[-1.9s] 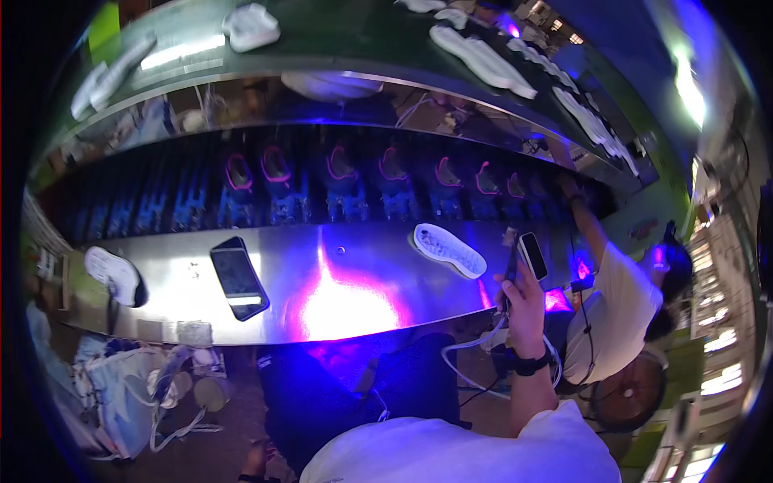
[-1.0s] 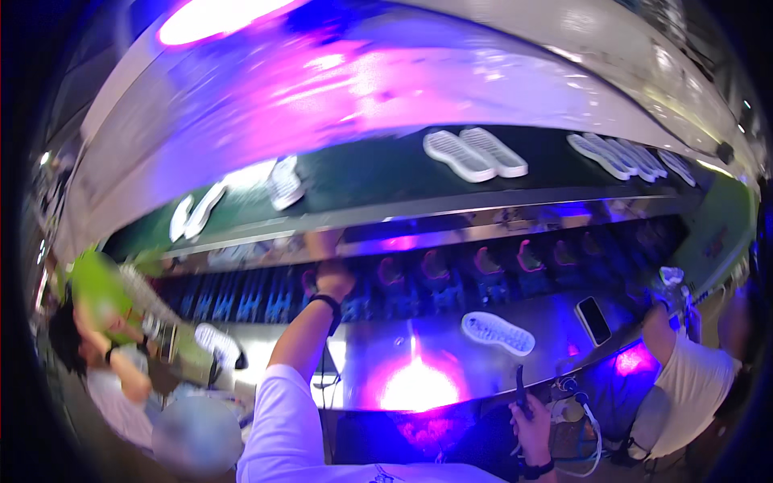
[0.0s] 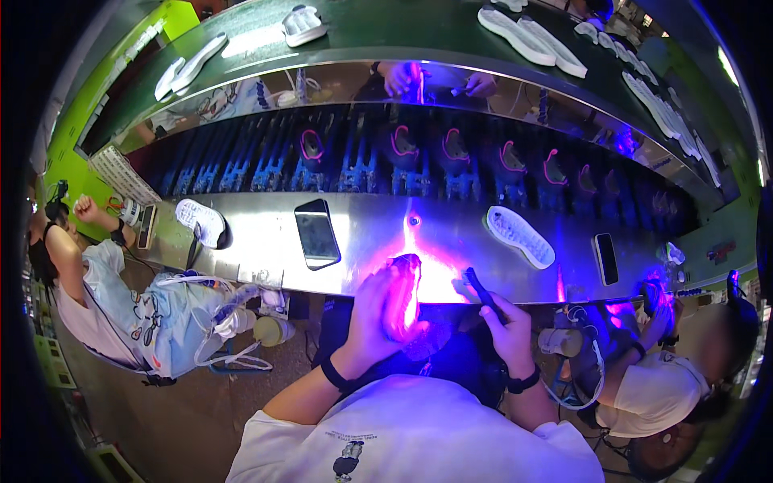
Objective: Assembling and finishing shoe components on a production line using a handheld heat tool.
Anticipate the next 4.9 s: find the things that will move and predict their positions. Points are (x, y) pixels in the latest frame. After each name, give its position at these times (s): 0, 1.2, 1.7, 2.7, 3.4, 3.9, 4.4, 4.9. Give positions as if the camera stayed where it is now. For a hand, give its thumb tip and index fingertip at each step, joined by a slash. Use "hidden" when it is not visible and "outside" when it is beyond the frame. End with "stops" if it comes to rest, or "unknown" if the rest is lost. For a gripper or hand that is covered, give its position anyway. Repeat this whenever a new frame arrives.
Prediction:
black handheld brush tool with hose: (483, 295) (456, 311) (462, 320) (489, 347) (513, 304) (513, 287) (521, 293) (516, 304)
dark shoe upper with pink trim: (402, 298) (404, 307) (410, 309) (441, 298) (463, 268) (461, 257) (477, 302) (484, 310)
left hand: (425, 325)/(397, 272) (410, 348)/(416, 318) (415, 348)/(420, 314) (455, 327)/(443, 280) (480, 297)/(462, 245) (439, 294)/(452, 236) (464, 347)/(471, 281) (478, 348)/(477, 292)
right hand: (484, 311)/(486, 295) (455, 323)/(457, 307) (464, 332)/(465, 315) (488, 361)/(484, 345) (518, 323)/(520, 300) (510, 301)/(514, 283) (524, 309)/(527, 289) (520, 320)/(521, 301)

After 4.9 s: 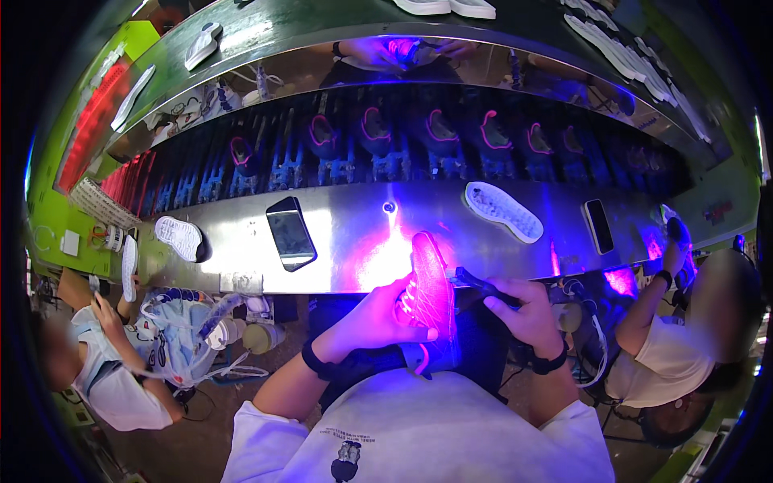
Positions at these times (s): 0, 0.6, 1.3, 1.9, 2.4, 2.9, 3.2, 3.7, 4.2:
black handheld brush tool with hose: (481, 286) (481, 310) (501, 313) (504, 315) (495, 306) (496, 289) (502, 285) (490, 288) (481, 284)
dark shoe upper with pink trim: (429, 302) (418, 291) (436, 291) (430, 290) (413, 288) (428, 300) (432, 292) (424, 299) (409, 294)
left hand: (436, 340)/(434, 277) (423, 303)/(418, 276) (445, 298)/(423, 257) (435, 289)/(408, 249) (405, 272)/(408, 262) (404, 275)/(434, 286) (410, 275)/(450, 290) (406, 287)/(445, 295) (379, 271)/(423, 280)
right hand: (487, 304)/(486, 283) (487, 324)/(482, 305) (507, 325)/(504, 304) (512, 329)/(506, 310) (506, 322)/(501, 298) (509, 304)/(503, 277) (511, 299)/(507, 274) (493, 302)/(489, 275) (485, 296)/(482, 275)

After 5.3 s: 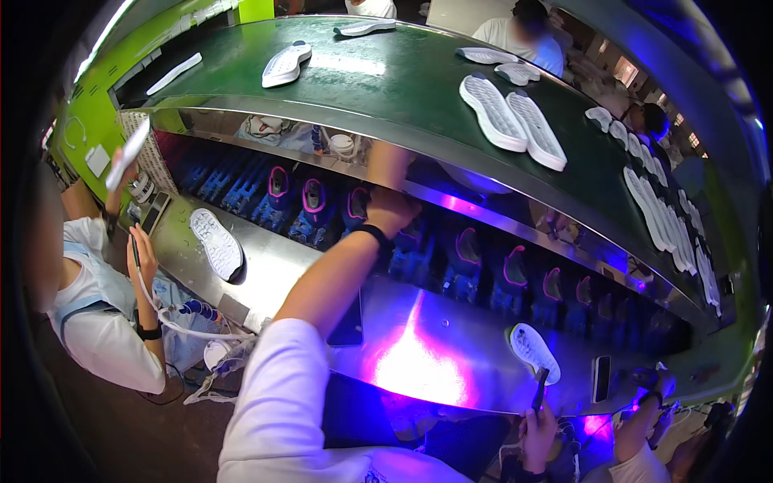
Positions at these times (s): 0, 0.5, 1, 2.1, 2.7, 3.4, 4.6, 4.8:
black handheld brush tool with hose: (540, 391) (529, 408) (488, 404) (484, 435) (498, 446) (533, 445) (544, 412) (540, 417)
dark shoe upper with pink trim: (408, 229) (428, 318) (430, 401) (439, 407) (453, 406) (487, 401) (480, 411) (481, 418)
left hand: (410, 204)/(399, 201) (443, 322)/(439, 307) (439, 439)/(450, 413) (440, 445)/(457, 420) (470, 440)/(487, 413) (516, 421)/(519, 384) (488, 455)/(507, 399) (501, 457)/(509, 408)
right hand: (528, 412)/(535, 397) (522, 422)/(526, 410) (490, 415)/(496, 401) (485, 446)/(486, 433) (496, 457)/(496, 444) (527, 457)/(537, 441) (541, 427)/(545, 410) (539, 430)/(541, 416)

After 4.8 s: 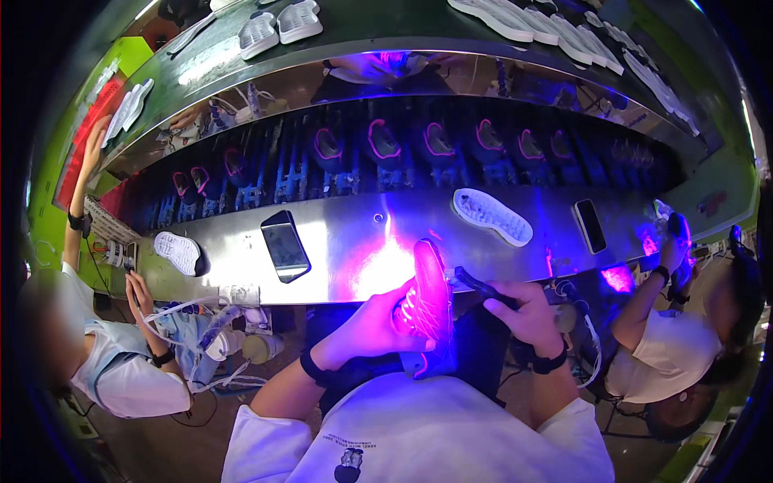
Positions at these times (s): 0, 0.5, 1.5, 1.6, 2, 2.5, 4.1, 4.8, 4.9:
black handheld brush tool with hose: (482, 287) (480, 295) (487, 295) (488, 304) (489, 303) (489, 306) (495, 281) (520, 294) (523, 296)
dark shoe upper with pink trim: (428, 308) (429, 306) (447, 301) (447, 299) (445, 298) (423, 286) (428, 298) (471, 299) (475, 299)
left hand: (432, 348)/(430, 285) (435, 326)/(434, 291) (445, 319)/(438, 284) (444, 314)/(437, 281) (444, 313)/(435, 279) (428, 298)/(410, 265) (414, 292)/(449, 299) (446, 291)/(494, 310) (452, 294)/(494, 306)
right hand: (486, 303)/(484, 285) (482, 310)/(480, 292) (490, 311)/(488, 294) (492, 321)/(489, 303) (494, 321)/(491, 304) (498, 322)/(492, 304) (502, 296)/(497, 270) (518, 307)/(518, 282) (520, 310)/(521, 286)

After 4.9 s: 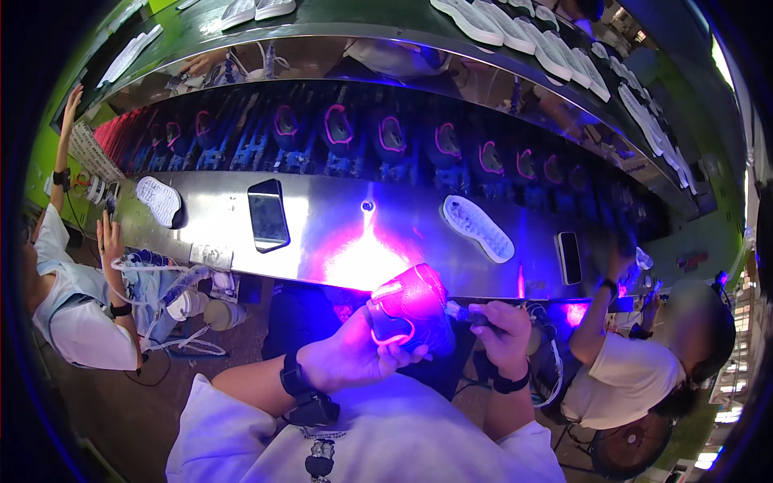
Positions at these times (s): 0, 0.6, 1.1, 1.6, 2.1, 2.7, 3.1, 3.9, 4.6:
black handheld brush tool with hose: (471, 316) (491, 277) (501, 280) (500, 289) (479, 281) (434, 285) (440, 316) (458, 327) (486, 333)
dark shoe upper with pink trim: (411, 310) (287, 141) (234, 123) (234, 132) stops
dark shoe upper with pink trim: (339, 130) (339, 130) (339, 130) (334, 148) (386, 263) (385, 295) (389, 295) (408, 293) (448, 283)
left hand: (395, 299)/(437, 320) (320, 146)/(299, 134) (255, 111)/(249, 108) (333, 135)/(311, 118) (398, 289)/(392, 233) (386, 336)/(389, 304) (389, 340)/(393, 311) (414, 330)/(422, 297) (463, 301)/(457, 263)
right hand: (465, 330)/(470, 305) (484, 301)/(491, 283) (493, 303)/(502, 291) (491, 308)/(497, 295) (478, 299)/(483, 284) (439, 300)/(438, 290) (442, 325)/(442, 313) (458, 339)/(457, 326) (479, 347)/(481, 333)

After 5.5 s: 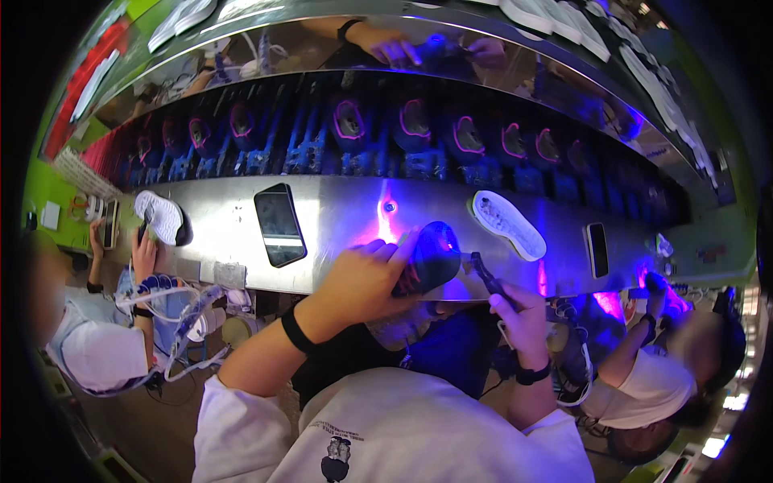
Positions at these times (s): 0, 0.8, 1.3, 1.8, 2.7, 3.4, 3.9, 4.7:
black handheld brush tool with hose: (489, 279) (497, 313) (490, 320) (503, 345) (515, 317) (495, 295) (550, 284) (530, 279)
dark shoe upper with pink trim: (426, 258) (438, 322) (434, 312) (425, 298) (438, 314) (446, 285) (271, 137) (303, 131)
left hand: (411, 297)/(417, 228) (447, 353)/(445, 305) (429, 316)/(428, 288) (422, 296)/(417, 277) (414, 300)/(444, 317) (443, 309)/(440, 258) (288, 115)/(267, 109) (380, 104)/(369, 103)
right hand: (489, 298)/(487, 283) (496, 333)/(496, 315) (495, 336)/(492, 317) (504, 361)/(507, 343) (523, 333)/(526, 309) (497, 317)/(498, 295) (544, 314)/(549, 298) (525, 306)/(534, 284)

